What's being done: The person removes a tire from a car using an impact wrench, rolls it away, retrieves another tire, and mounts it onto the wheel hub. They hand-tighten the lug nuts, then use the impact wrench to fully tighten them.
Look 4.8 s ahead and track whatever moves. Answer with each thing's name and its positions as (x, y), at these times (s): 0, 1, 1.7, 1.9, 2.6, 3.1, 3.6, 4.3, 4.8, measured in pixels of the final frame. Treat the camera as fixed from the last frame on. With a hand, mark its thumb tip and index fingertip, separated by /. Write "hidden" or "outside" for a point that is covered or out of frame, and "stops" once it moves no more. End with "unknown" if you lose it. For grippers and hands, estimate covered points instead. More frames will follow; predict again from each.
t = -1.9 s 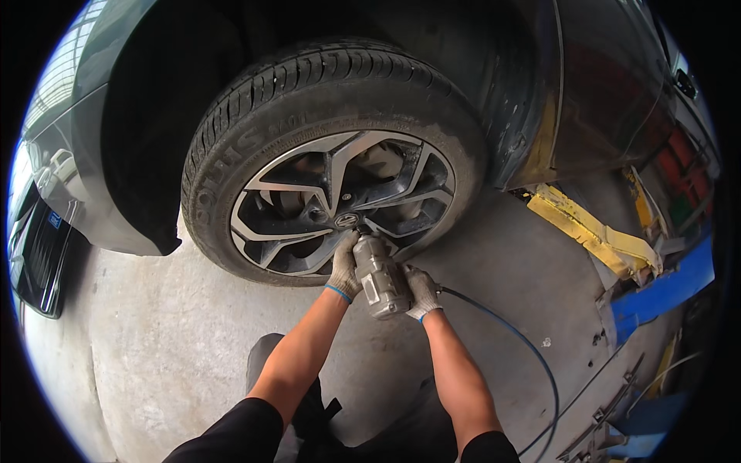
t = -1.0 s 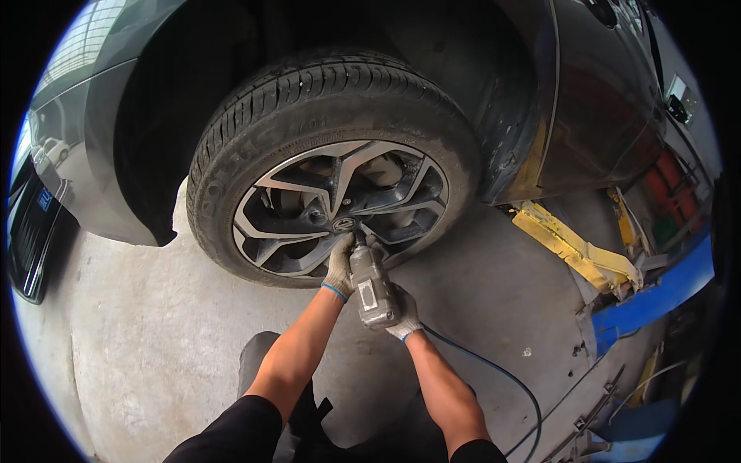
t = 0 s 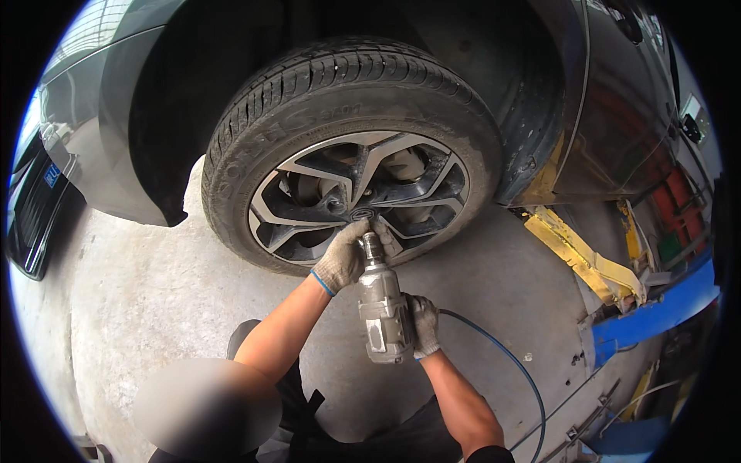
silver pneumatic impact wrench: (383, 313) (392, 260) (379, 259) (379, 258) (387, 283) (393, 307) (390, 313) (360, 287) (368, 282)
left hand: (363, 219)/(380, 227) (360, 207)/(379, 212) (358, 202)/(378, 210) (360, 202)/(378, 211) (359, 201)/(379, 209) (371, 207)/(386, 218) (360, 200)/(371, 207) (342, 236)/(351, 243) (350, 239)/(352, 234)
right hand: (395, 312)/(401, 292) (375, 278)/(371, 265) (380, 268)/(374, 261) (373, 271)/(370, 262) (407, 280)/(393, 275) (414, 293)/(400, 298) (403, 307)/(407, 291) (365, 298)/(373, 287) (383, 278)/(376, 271)

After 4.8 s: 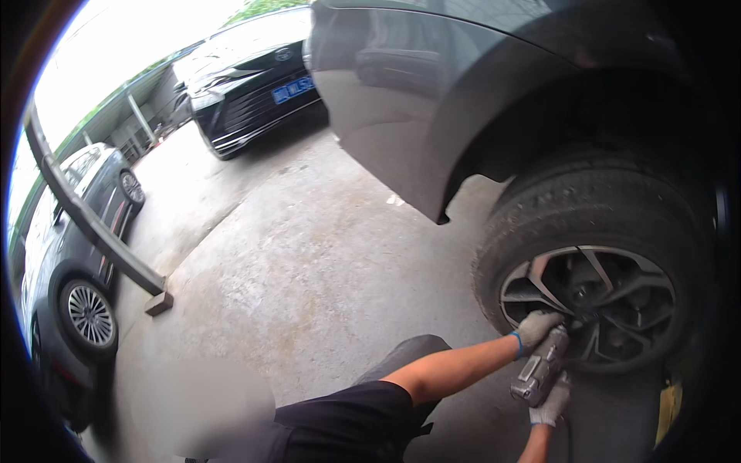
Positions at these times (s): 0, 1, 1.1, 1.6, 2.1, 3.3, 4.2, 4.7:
silver pneumatic impact wrench: (541, 367) (553, 374) (552, 376) (533, 370) (530, 374) (526, 403) (572, 369) (584, 370)
left hand: (559, 323)/(560, 319) (567, 314)/(559, 313) (569, 312)/(560, 315) (554, 309)/(553, 315) (560, 309)/(564, 317) (571, 311)/(574, 324) (590, 320)/(593, 328) (598, 318)/(596, 319)
right hand: (554, 371)/(553, 361) (532, 379)/(551, 364) (530, 379)/(549, 365) (547, 378)/(541, 368) (538, 384)/(529, 376) (552, 409)/(557, 401) (572, 378)/(568, 366) (563, 381)/(570, 366)

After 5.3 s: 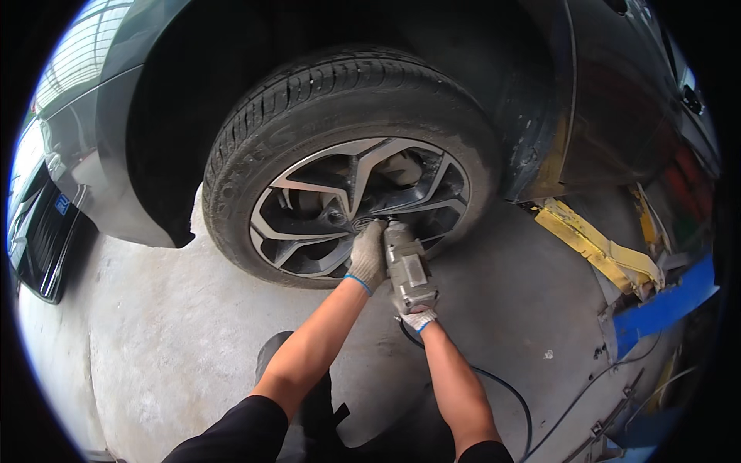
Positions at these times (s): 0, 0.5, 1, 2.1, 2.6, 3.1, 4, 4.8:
silver pneumatic impact wrench: (408, 269) (409, 271) (404, 292) (469, 343) (507, 384) (512, 391) hidden (518, 390)
tire on black and silver alloy wheel: (351, 171) (351, 171) (351, 171) (351, 171) (351, 171) (351, 171) (352, 184) (387, 184)
handful of silver lug nuts: hidden hidden hidden (402, 273) (382, 316) (297, 364) (219, 398) (219, 398)
left hand: (382, 223)/(392, 224) (384, 223)/(391, 225) (384, 222)/(398, 226) (407, 259)/(411, 262) (375, 311)/(377, 307) (231, 366)/(228, 364) (236, 327)/(232, 317) (360, 218)/(354, 205)
right hand: (394, 289)/(393, 269) (393, 290)/(394, 270) (409, 300)/(412, 290) (496, 345)/(497, 332) (524, 388)/(526, 387) (521, 402)/(528, 396) (372, 64)/(391, 58) (472, 226)/(436, 211)

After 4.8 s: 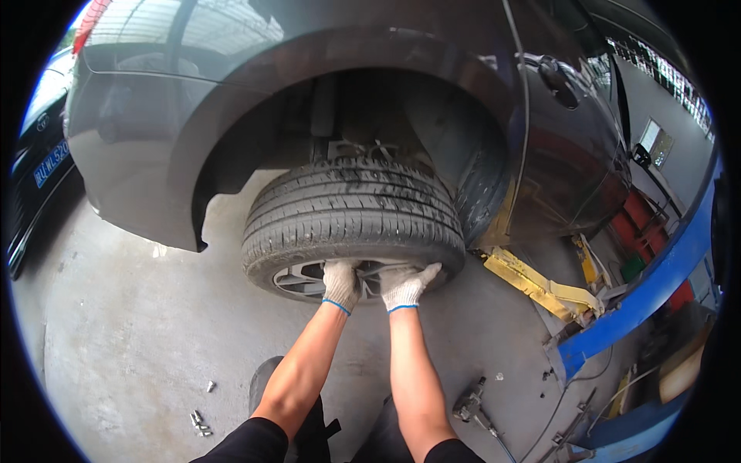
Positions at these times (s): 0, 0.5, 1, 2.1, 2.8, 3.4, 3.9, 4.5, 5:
tire on black and silver alloy wheel: (353, 231) (336, 345) (342, 444) (385, 428) (413, 420) (573, 391) (596, 391) (606, 386) (608, 377)
left hand: (349, 253)/(343, 243) (346, 388)/(347, 373) outside (457, 358)/(425, 358) (460, 353)/(454, 386) (596, 335)/(591, 356) (616, 357)/(602, 364) (628, 353)/(615, 344) (618, 371)/(606, 351)
right hand: (428, 264)/(399, 253) (460, 372)/(422, 348) (432, 451)/(407, 433) (428, 446)/(420, 430) (484, 436)/(470, 425) (614, 399)/(601, 403) (620, 378)/(615, 389) (629, 377)/(629, 402) (632, 377)/(620, 397)

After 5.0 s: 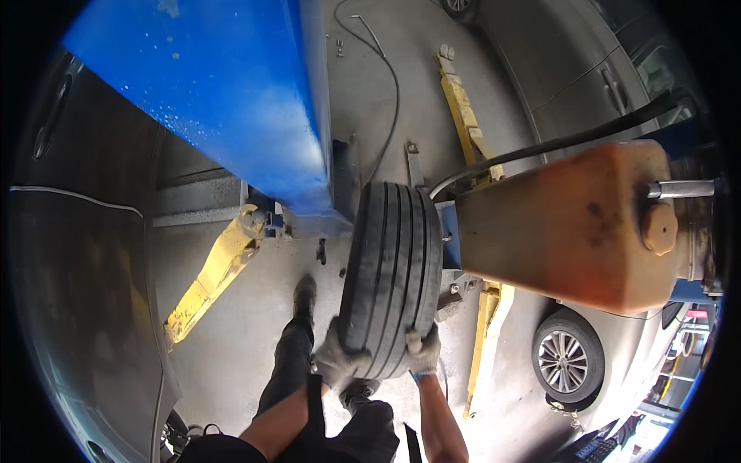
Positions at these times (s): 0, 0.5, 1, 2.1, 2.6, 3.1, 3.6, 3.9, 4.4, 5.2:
tire on black and silver alloy wheel: (391, 279) (388, 214) (395, 126) (392, 140) (392, 140) (392, 140) (344, 76) (345, 95) (342, 93) (368, 69)
left hand: (369, 357)/(335, 320) (370, 258)/(316, 235) (293, 242)/(282, 226) (204, 408)/(200, 405) (196, 394)/(195, 394) (181, 354)/(186, 355) (121, 284)/(127, 295) (118, 162)/(122, 172) outside (323, 8)/(317, 25)
right hand: (410, 334)/(425, 320) (416, 176)/(449, 187) (386, 140)/(418, 117) (406, 354)/(413, 353) (319, 256)/(330, 251) (184, 122)/(194, 127) (295, 54)/(315, 37) (314, 55)/(346, 34) (310, 54)/(351, 41) (370, 0)/(393, 9)

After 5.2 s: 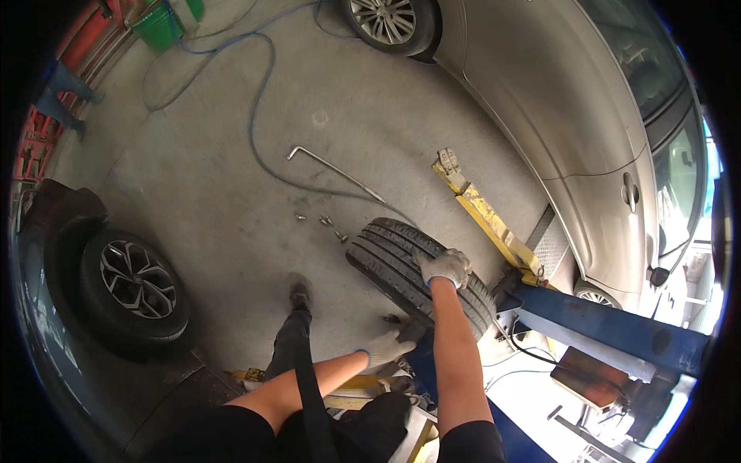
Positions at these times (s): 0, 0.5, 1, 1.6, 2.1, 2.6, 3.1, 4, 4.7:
tire on black and silver alloy wheel: (419, 275) (403, 266) (384, 211) (281, 152) (227, 118) (202, 97) (179, 112) (151, 144) (151, 144)
left hand: (412, 345)/(395, 335) (415, 275)/(384, 277) (378, 274)/(356, 258) (289, 166)/(266, 184) (169, 122)/(171, 143) (191, 107)/(170, 129) (151, 117)/(137, 135) (192, 280)/(198, 290) (150, 303)/(151, 306)
right hand: (419, 258)/(454, 256) (454, 276)/(468, 273) (395, 194)/(431, 179) (289, 144)/(306, 111) (235, 105)/(246, 83) (175, 60)/(203, 54) (153, 74)/(175, 69) (175, 150)/(192, 141) (107, 263)/(113, 270)

